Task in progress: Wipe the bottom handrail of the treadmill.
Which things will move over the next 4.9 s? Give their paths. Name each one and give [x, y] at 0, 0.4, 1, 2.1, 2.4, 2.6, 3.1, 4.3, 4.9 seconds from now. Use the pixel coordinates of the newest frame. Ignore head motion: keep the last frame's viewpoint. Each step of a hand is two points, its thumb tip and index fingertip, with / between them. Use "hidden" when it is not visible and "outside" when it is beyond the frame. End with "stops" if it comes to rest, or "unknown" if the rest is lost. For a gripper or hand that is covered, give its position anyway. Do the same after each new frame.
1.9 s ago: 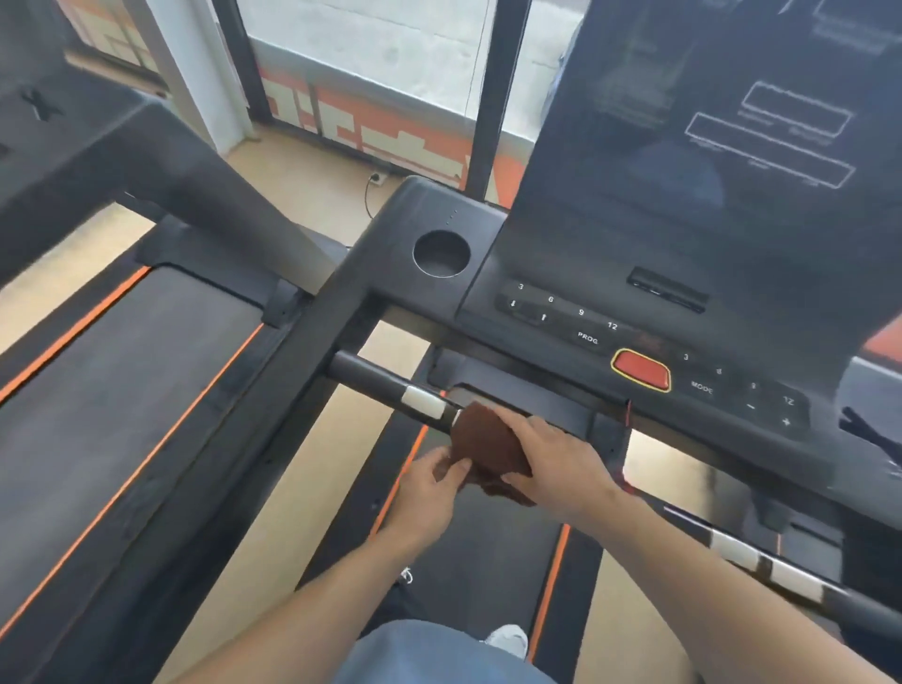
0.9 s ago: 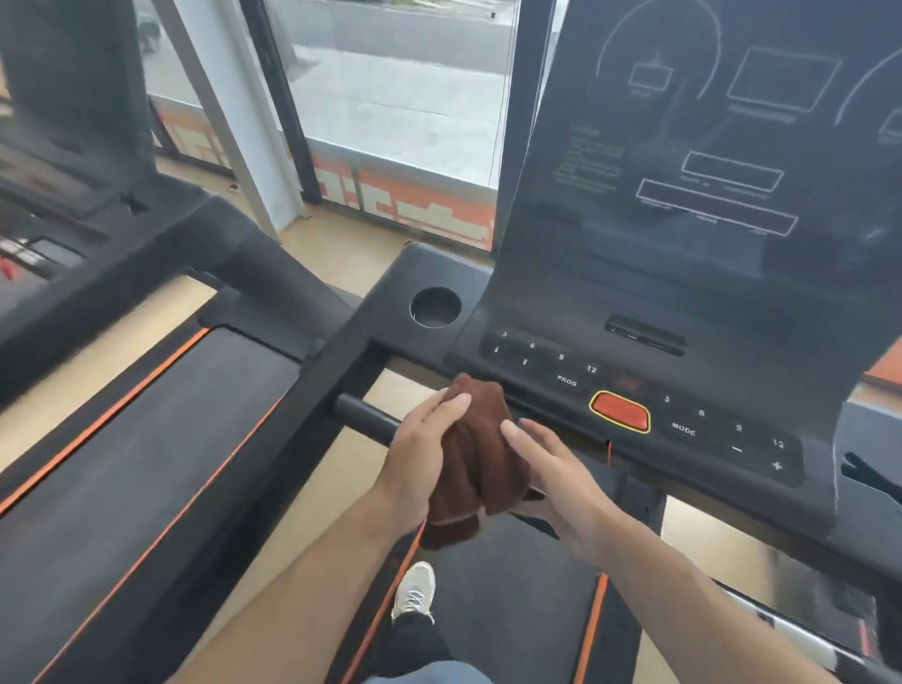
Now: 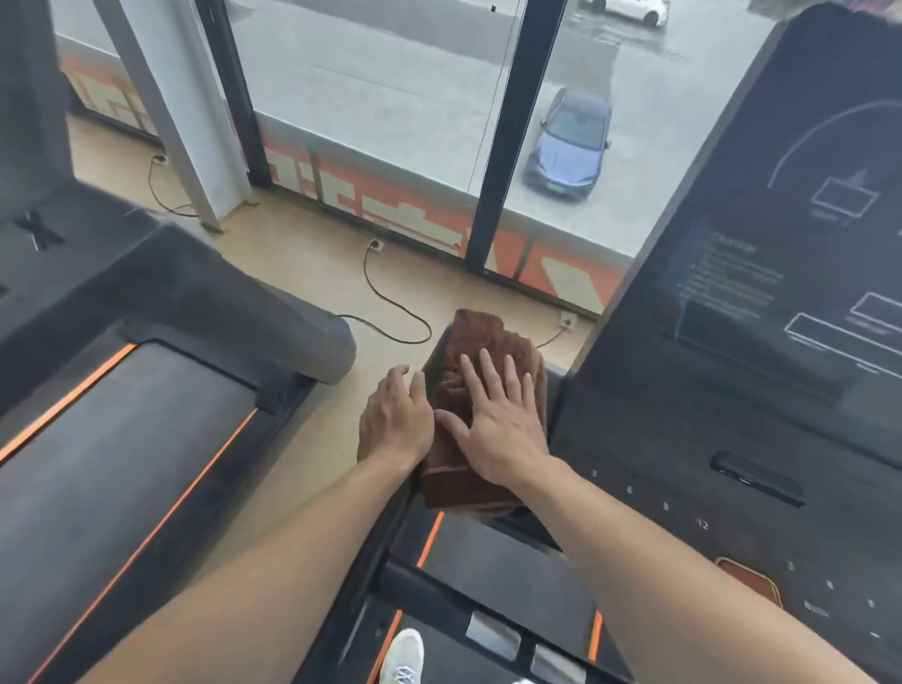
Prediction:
brown cleaning cloth: [482, 409] [468, 381] [454, 404] [502, 409] [500, 414] [511, 409] [515, 409] [584, 667] outside
left hand: [415, 373]/[407, 368] [406, 363]/[393, 362] [387, 356]/[386, 354] [467, 380]/[422, 352] [463, 382]/[418, 353] [460, 375]/[415, 355] [449, 368]/[414, 358] [577, 617]/[559, 605] outside
right hand: [439, 404]/[465, 352] [436, 336]/[455, 313] [430, 430]/[407, 392] [500, 471]/[485, 436] [512, 462]/[504, 450] [504, 447]/[494, 424] [487, 432]/[489, 416] outside/[566, 635] outside

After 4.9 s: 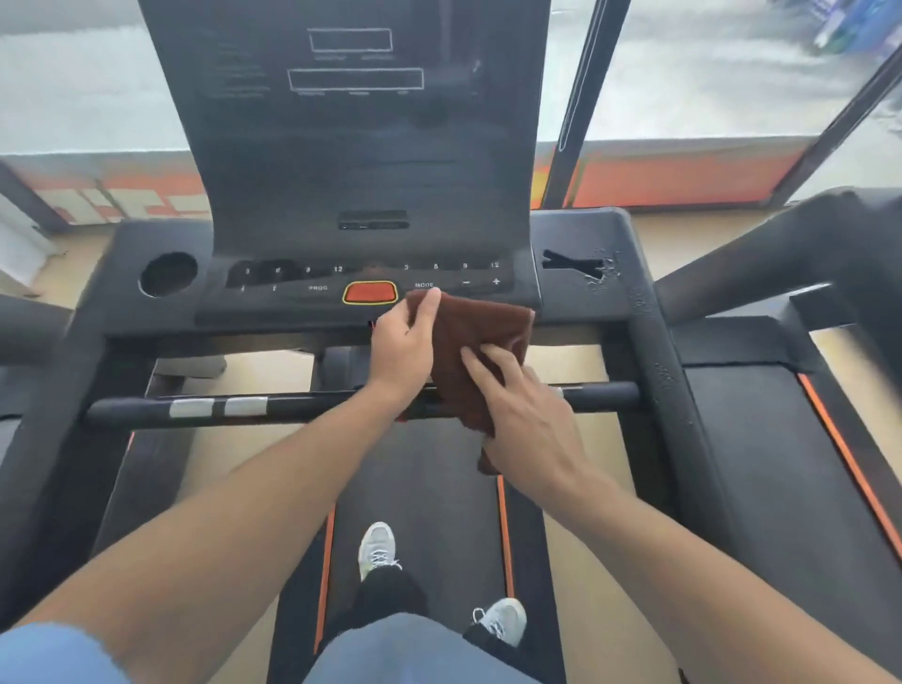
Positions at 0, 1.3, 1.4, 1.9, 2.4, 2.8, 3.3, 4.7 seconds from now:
brown cleaning cloth: [472, 360] [431, 400] [438, 390] [466, 429] [570, 419] [530, 399] [485, 404] [567, 501]
left hand: [432, 290]/[449, 307] [414, 355]/[408, 330] [421, 362]/[405, 329] [401, 355]/[404, 337] [426, 360]/[425, 369] [422, 345]/[429, 343] [427, 360]/[422, 386] [524, 446]/[566, 490]
right hand: [501, 442]/[474, 355] [446, 358]/[449, 335] [451, 375]/[458, 347] [423, 410]/[429, 386] [558, 412]/[560, 391] [493, 414]/[502, 389] [458, 417]/[470, 393] [568, 486]/[585, 491]

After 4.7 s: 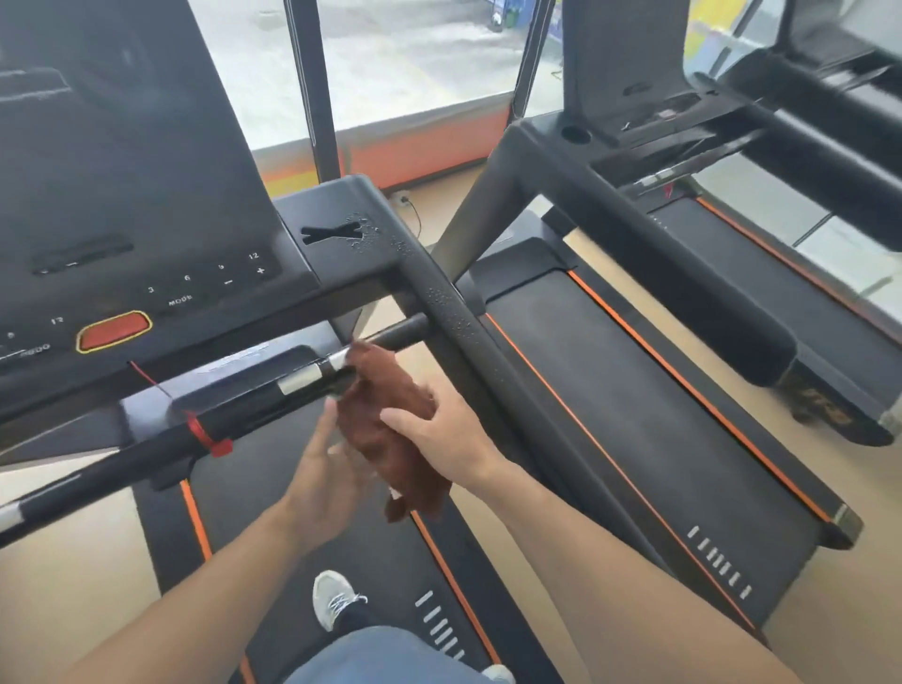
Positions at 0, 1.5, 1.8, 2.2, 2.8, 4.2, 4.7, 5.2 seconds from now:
brown cleaning cloth: [390, 427] [546, 479] [531, 458] [560, 490] [640, 594] [494, 383] [401, 275] [391, 259]
left hand: [340, 402]/[398, 423] [555, 549]/[529, 515] [533, 533]/[513, 494] [576, 574]/[564, 545] outside/[658, 644] [458, 378]/[463, 366] [375, 295]/[356, 257] [372, 297]/[349, 253]
right hand: [383, 413]/[404, 412] [535, 497]/[581, 420] [523, 476]/[562, 405] [552, 520]/[593, 445] [632, 634]/[673, 548] [473, 375]/[508, 331] [389, 261]/[422, 225] [387, 239]/[410, 207]

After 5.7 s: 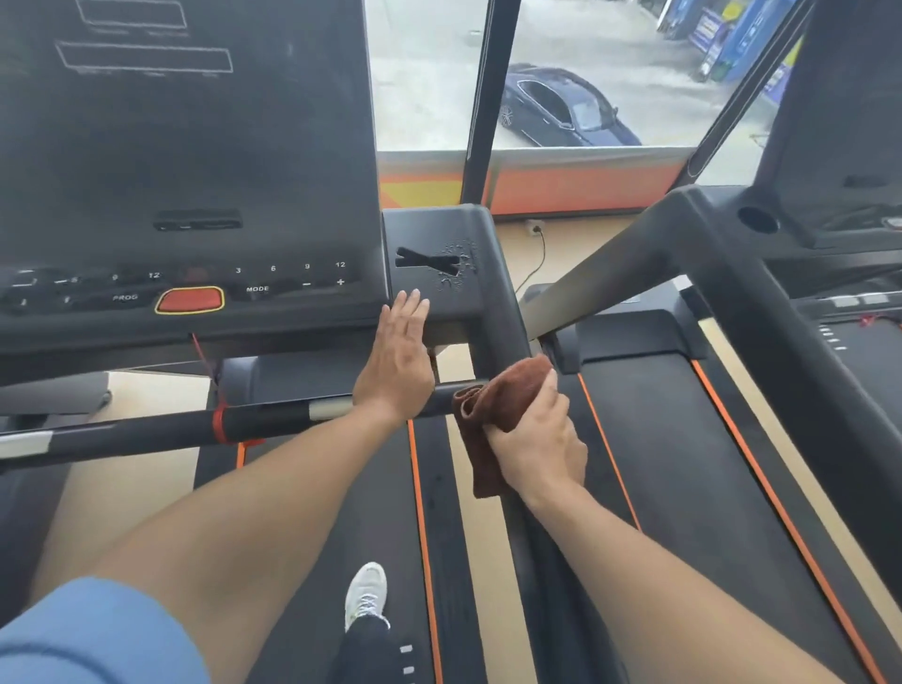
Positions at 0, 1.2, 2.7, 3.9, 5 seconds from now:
brown cleaning cloth: [500, 416] [431, 243] [417, 248] [460, 254] [487, 324]
left hand: [411, 346]/[418, 297] [424, 355]/[402, 292] [408, 358]/[384, 284] [407, 362]/[405, 289] [418, 353]/[420, 300]
right hand: [488, 414]/[558, 369] [411, 233]/[424, 199] [396, 256]/[390, 216] [457, 236]/[483, 206] [473, 342]/[516, 278]

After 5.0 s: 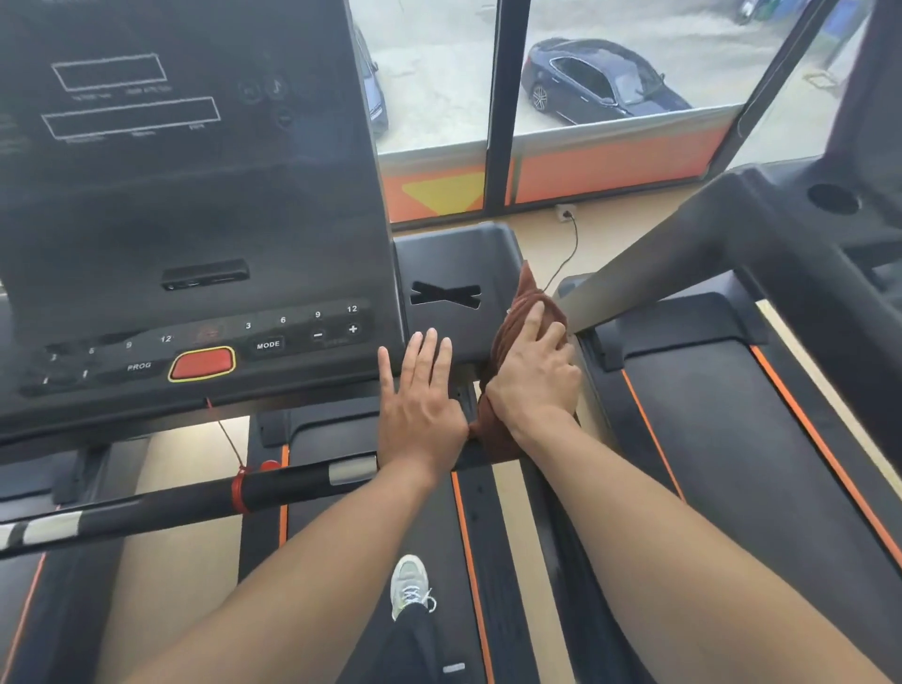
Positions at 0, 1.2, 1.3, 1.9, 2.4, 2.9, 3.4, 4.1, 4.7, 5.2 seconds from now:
brown cleaning cloth: [516, 360] [575, 596] [581, 620] outside outside outside outside outside outside outside
left hand: [441, 400]/[440, 340] [481, 669]/[474, 578] outside/[472, 658] outside outside outside outside outside outside outside
right hand: [501, 380]/[546, 306] [552, 612]/[637, 541] [557, 636]/[647, 567] outside outside outside outside outside outside outside

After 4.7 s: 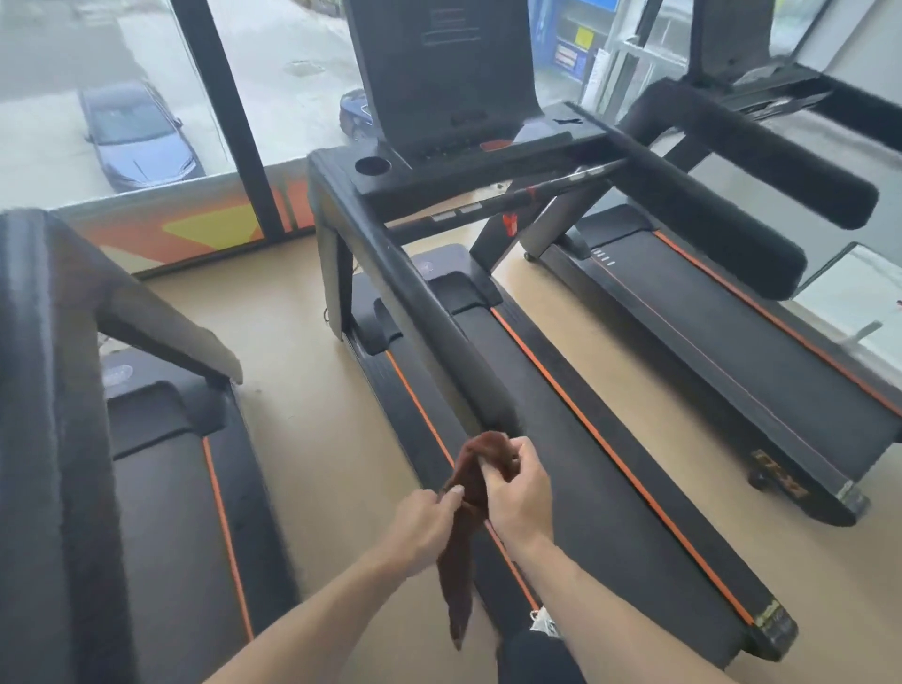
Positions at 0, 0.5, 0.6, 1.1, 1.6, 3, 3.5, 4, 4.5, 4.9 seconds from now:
brown cleaning cloth: [469, 519] [498, 415] [502, 391] [498, 406] [495, 401] [410, 278] [350, 193] [329, 185] [365, 219] [495, 400]
left hand: [462, 478]/[461, 525] [423, 376]/[466, 401] [427, 357]/[433, 371] [464, 388]/[434, 384] [456, 384]/[485, 384] [377, 270]/[400, 283] [335, 187]/[327, 209] [349, 184]/[321, 214] [314, 247]/[313, 276] [329, 412]/[353, 424]
right hand: [481, 458]/[487, 459] [501, 410]/[512, 390] [508, 367]/[509, 350] [565, 400]/[574, 389] [471, 382]/[479, 360] [377, 278]/[378, 236] [327, 204]/[312, 186] [307, 163]/[289, 156] [351, 204]/[332, 217] [484, 409]/[479, 407]

